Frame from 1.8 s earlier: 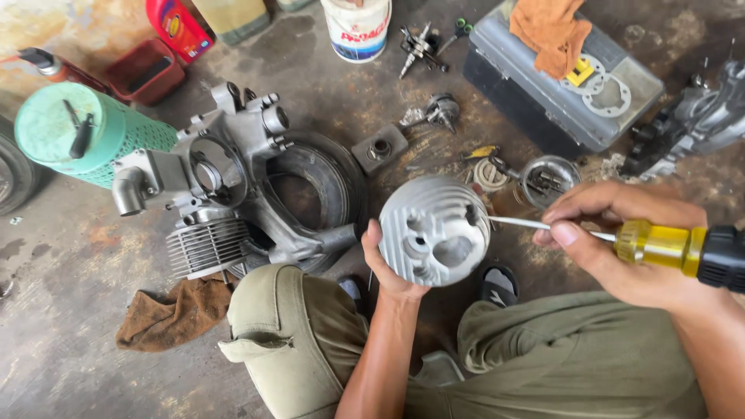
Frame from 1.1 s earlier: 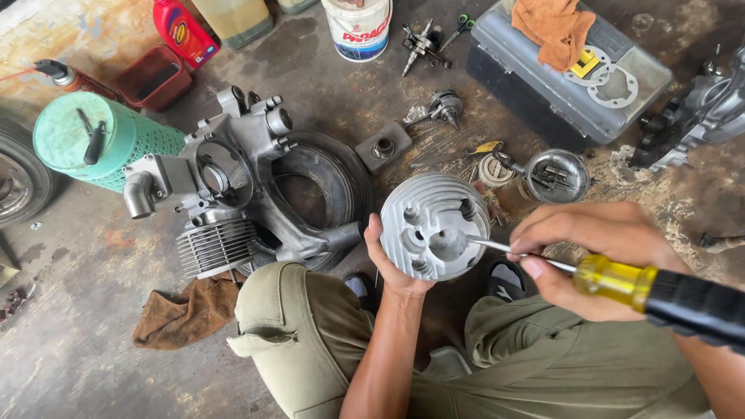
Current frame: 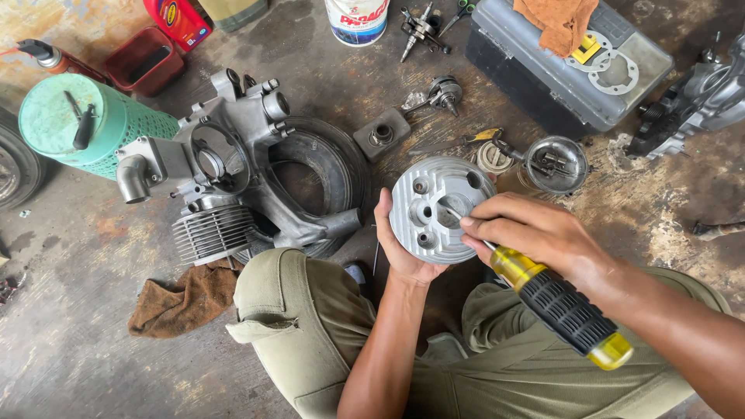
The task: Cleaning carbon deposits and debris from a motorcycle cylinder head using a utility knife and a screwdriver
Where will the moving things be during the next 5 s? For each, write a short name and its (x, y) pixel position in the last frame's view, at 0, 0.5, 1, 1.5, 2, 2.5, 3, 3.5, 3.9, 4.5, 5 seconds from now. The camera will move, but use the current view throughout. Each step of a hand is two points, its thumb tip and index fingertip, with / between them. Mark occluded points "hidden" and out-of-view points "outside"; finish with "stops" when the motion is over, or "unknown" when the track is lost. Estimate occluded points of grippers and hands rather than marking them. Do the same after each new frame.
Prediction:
yellow and black screwdriver: (533, 282) (545, 274) (548, 285) (559, 281) (563, 281) (564, 282) (557, 287) (559, 289) (551, 296) (545, 302) (545, 308)
left hand: (382, 194)/(432, 174) (381, 195)/(432, 175) (380, 198)/(431, 175) (388, 198)/(440, 174) (385, 198)/(434, 174) (386, 197)/(434, 176) (388, 199)/(431, 177) (393, 203)/(435, 180) (393, 207)/(435, 176) (392, 213)/(430, 175) (390, 225)/(426, 176)
right hand: (474, 243)/(467, 233) (486, 247)/(475, 233) (486, 233)/(483, 233) (494, 233)/(496, 230) (496, 234)/(484, 227) (502, 253)/(493, 241) (493, 246)/(496, 239) (493, 247)/(496, 245) (492, 249)/(498, 248) (493, 258)/(496, 252) (490, 266)/(499, 265)

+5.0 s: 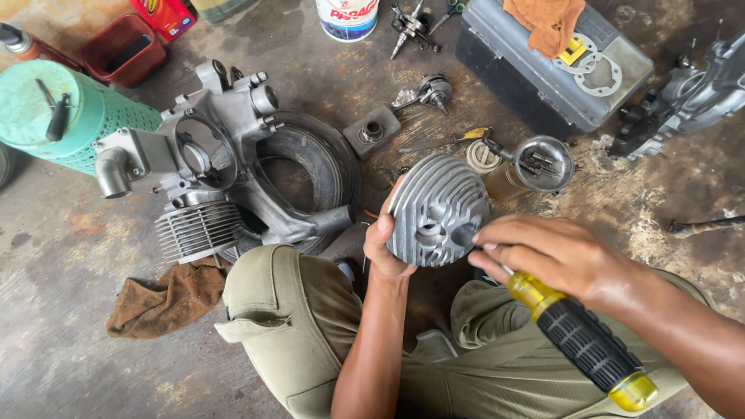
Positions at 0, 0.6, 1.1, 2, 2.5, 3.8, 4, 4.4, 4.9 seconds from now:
yellow and black screwdriver: (542, 303) (531, 315) (555, 289) (650, 231) (650, 244) (622, 279) (622, 276) (626, 275) (557, 287)
left hand: (386, 222)/(421, 171) (382, 232)/(423, 173) (387, 234)/(407, 169) (364, 220)/(418, 165) (359, 211)/(432, 154) (369, 201)/(443, 166) (369, 206)/(433, 172) (374, 213)/(424, 182) (390, 210)/(436, 183)
right hand: (487, 261)/(496, 260) (474, 269)/(494, 266) (490, 248)/(503, 250) (562, 203)/(581, 219) (572, 201)/(584, 213) (522, 233)/(537, 224) (526, 229)/(542, 225) (528, 228)/(547, 224) (483, 256)/(488, 236)

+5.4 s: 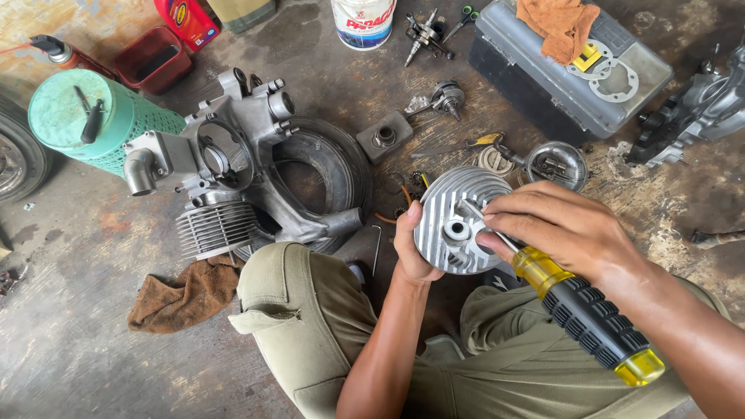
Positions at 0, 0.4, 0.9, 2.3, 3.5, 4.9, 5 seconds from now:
finned aluminum cylinder head: (462, 220) (465, 220) (465, 220) (458, 219) (464, 236) (448, 217) (440, 212)
yellow and black screwdriver: (547, 279) (548, 280) (543, 290) (535, 294) (691, 194) (586, 234) (591, 237)
left hand: (412, 206)/(456, 188) (417, 206)/(462, 189) (419, 212)/(452, 184) (412, 221)/(454, 184) (409, 235)/(459, 190) (399, 216)/(437, 182) (387, 211)/(427, 184)
right hand: (490, 245)/(490, 229) (495, 239)/(495, 230) (493, 250)/(495, 234) (476, 255)/(485, 244) (610, 183)/(660, 161) (517, 228)/(520, 211) (519, 233)/(521, 217)

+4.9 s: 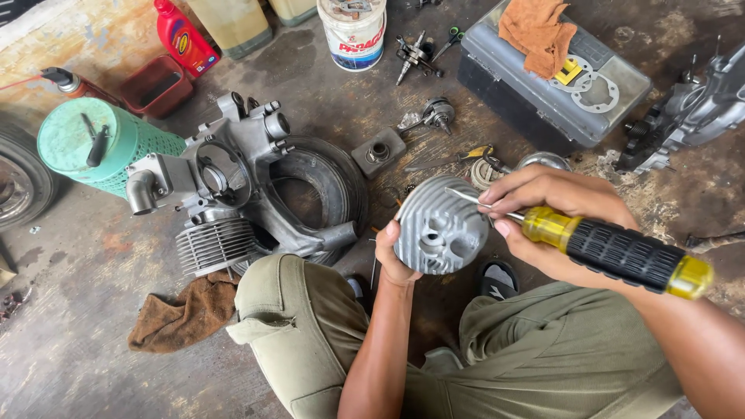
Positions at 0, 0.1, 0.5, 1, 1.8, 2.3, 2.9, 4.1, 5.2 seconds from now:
finned aluminum cylinder head: (441, 226) (434, 221) (444, 232) (431, 218) (425, 209) (427, 208) (428, 207) (432, 208) (426, 204)
yellow and black screwdriver: (565, 233) (569, 236) (588, 231) (563, 248) (532, 184) (520, 216) (568, 175) (578, 155) (533, 224)
left hand: (393, 226)/(429, 193) (382, 221)/(420, 194) (399, 234)/(435, 194) (380, 216)/(416, 187) (378, 215)/(399, 174) (372, 199)/(427, 183) (372, 198)/(437, 178) (380, 193)/(442, 177) (367, 184)/(436, 180)
right hand: (500, 231)/(502, 214) (503, 235)/(503, 219) (514, 225)/(517, 204) (506, 253)/(502, 239) (483, 210)/(482, 199) (475, 240)/(487, 229) (508, 178)/(532, 161) (514, 160)/(540, 151) (495, 205)/(501, 200)

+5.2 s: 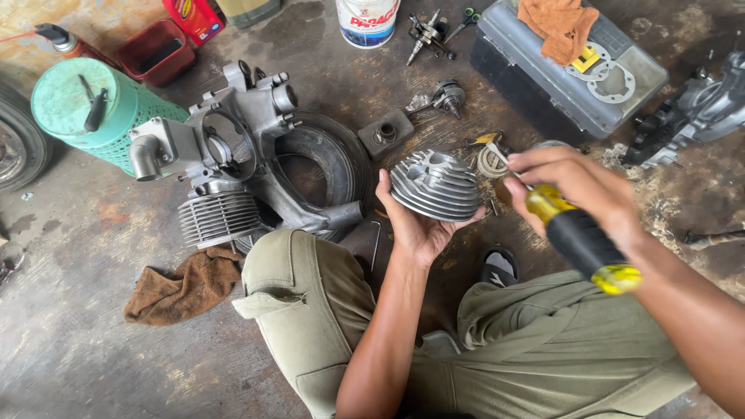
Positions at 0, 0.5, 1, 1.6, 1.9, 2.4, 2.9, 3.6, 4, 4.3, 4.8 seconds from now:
finned aluminum cylinder head: (434, 187) (432, 183) (433, 184) (444, 192) (441, 189) (434, 191) (436, 193) (436, 193) (438, 194) (442, 193) (449, 204)
yellow and black screwdriver: (551, 211) (489, 300) (532, 192) (610, 169) (599, 225) (571, 306) (542, 305) (534, 300) (531, 300) (530, 304) (611, 251)
left hand: (376, 163)/(445, 163) (372, 163)/(441, 163) (376, 173)/(441, 162) (407, 186)/(412, 163) (412, 184)/(402, 164) (394, 208)/(383, 173) (397, 205)/(387, 175) (402, 204)/(384, 174) (404, 204)/(385, 174) (414, 207)/(391, 172) (385, 213)/(406, 174)
right hand: (512, 190)/(519, 184) (468, 268)/(465, 260) (490, 227)/(501, 184) (546, 189)/(585, 152) (529, 221)/(548, 188) (509, 274)/(502, 261) (497, 285)/(487, 265) (493, 277)/(478, 259) (490, 280)/(483, 262) (490, 278)/(484, 263) (540, 217)/(556, 206)

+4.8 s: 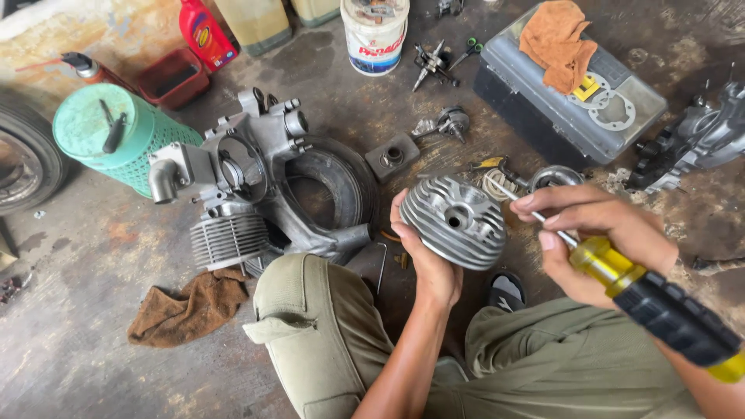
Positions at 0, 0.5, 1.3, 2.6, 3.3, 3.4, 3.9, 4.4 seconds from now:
finned aluminum cylinder head: (454, 222) (471, 220) (458, 217) (456, 219) stops
yellow and black screwdriver: (611, 270) (657, 251) (620, 307) (591, 305) (602, 301) (584, 306) (595, 311) (577, 317)
left hand: (391, 229)/(412, 192) (423, 215)/(463, 193) (398, 215)/(442, 190) (398, 219)/(413, 196) (398, 220)/(416, 194) (400, 219)/(414, 192) (400, 224)/(412, 195) (407, 235)/(403, 198)
right hand: (542, 237)/(557, 226) (565, 239)/(571, 217) (535, 276)/(561, 270) (515, 263)/(535, 274) (524, 262)/(540, 273) (506, 267)/(525, 277) (519, 267)/(537, 281) (498, 276)/(517, 289)

